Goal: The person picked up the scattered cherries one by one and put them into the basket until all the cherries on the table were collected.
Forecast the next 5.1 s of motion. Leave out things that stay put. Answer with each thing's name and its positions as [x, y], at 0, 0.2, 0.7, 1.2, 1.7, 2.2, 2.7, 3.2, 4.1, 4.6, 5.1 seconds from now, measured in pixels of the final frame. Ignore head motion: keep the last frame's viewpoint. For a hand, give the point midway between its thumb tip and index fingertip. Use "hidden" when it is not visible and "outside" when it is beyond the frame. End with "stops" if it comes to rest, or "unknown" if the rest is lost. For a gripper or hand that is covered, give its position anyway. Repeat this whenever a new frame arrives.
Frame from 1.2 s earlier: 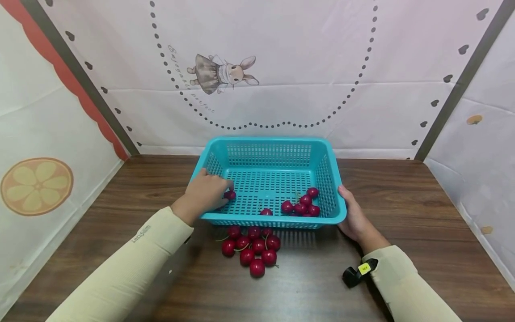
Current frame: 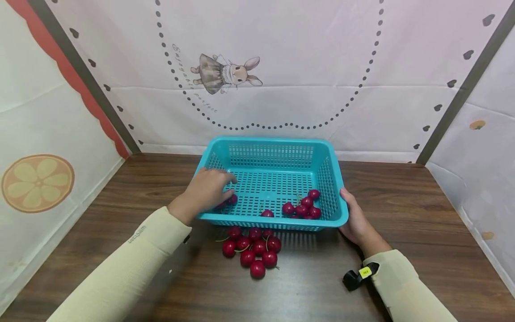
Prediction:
dark red cherry: [257, 269] [257, 269] [257, 269] [257, 269] [260, 274] [260, 273] [262, 280] [257, 253] [248, 203] [240, 189] [242, 197]
left hand: [226, 187] [227, 182] [241, 218] [255, 269] [257, 272] [257, 271] [259, 279] [262, 282] [244, 210] [236, 190] [236, 196]

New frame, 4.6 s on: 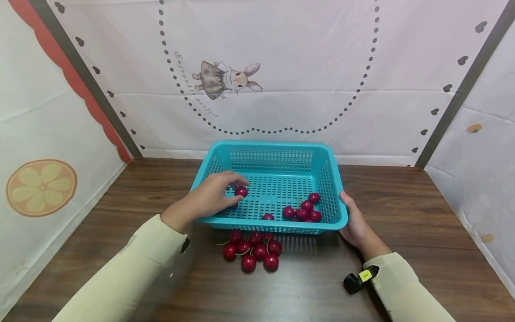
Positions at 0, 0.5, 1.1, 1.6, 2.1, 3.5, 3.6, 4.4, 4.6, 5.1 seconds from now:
dark red cherry: [241, 192] [243, 200] [240, 205] [238, 208] stops
dark red cherry: [271, 263] [271, 263] [271, 263] [271, 263] [271, 263] [274, 267] [274, 266] [273, 269] [275, 268] [259, 234]
left hand: [237, 193] [237, 199] [236, 205] [236, 201] [238, 192] [271, 265] [271, 266] [269, 267] [272, 270] [258, 236]

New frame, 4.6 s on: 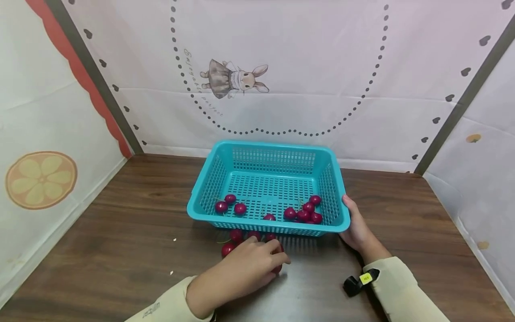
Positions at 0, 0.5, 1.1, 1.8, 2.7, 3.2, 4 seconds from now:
dark red cherry: [277, 268] [264, 234] [238, 195] [237, 199] [236, 205] stops
left hand: [274, 270] [262, 236] [235, 195] [232, 199] [231, 204] [245, 205] [275, 248]

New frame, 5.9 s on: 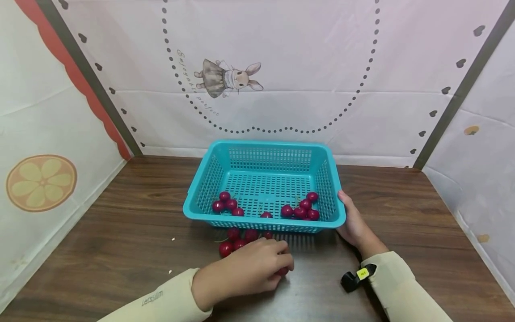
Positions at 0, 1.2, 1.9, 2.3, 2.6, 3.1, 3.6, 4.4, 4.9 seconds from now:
dark red cherry: [282, 270] [238, 188] [235, 191] [238, 195] [238, 199] stops
left hand: [278, 274] [236, 193] [231, 192] [232, 197] [233, 200] [233, 200] [231, 181] [224, 233] [224, 250]

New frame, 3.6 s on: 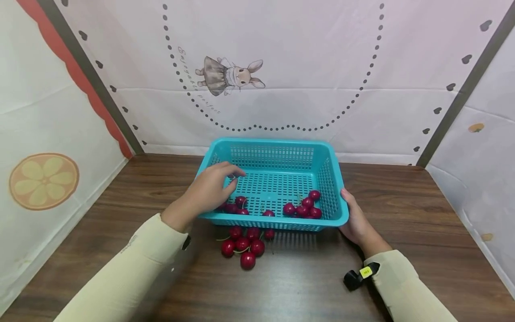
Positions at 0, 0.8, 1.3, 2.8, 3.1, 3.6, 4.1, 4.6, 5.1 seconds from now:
dark red cherry: [228, 248] [228, 248] [228, 248] [229, 252] [234, 250] [244, 246] [229, 197] [233, 185] [235, 187]
left hand: [233, 180] [226, 232] [227, 249] [226, 254] [230, 254] [240, 246] [229, 201] [229, 185] [231, 190]

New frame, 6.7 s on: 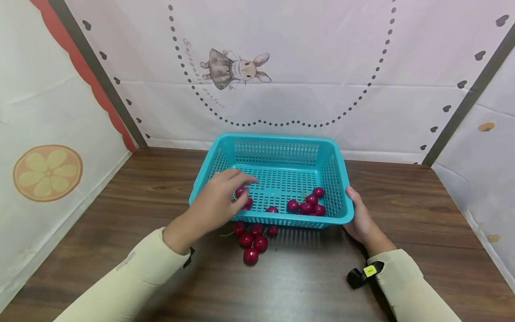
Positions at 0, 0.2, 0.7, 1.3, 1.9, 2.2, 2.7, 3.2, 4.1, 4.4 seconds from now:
dark red cherry: [251, 256] [251, 256] [251, 256] [254, 259] [255, 260] [255, 260] [260, 263] [263, 248] [237, 182] [237, 183]
dark red cherry: [261, 243] [261, 243] [261, 243] [261, 243] [261, 243] [261, 243] [272, 252] [278, 264] [275, 258] [275, 258]
left hand: [245, 189] [252, 208] [252, 255] [247, 257] [248, 259] [248, 259] [255, 262] [259, 247] [233, 185] [232, 187]

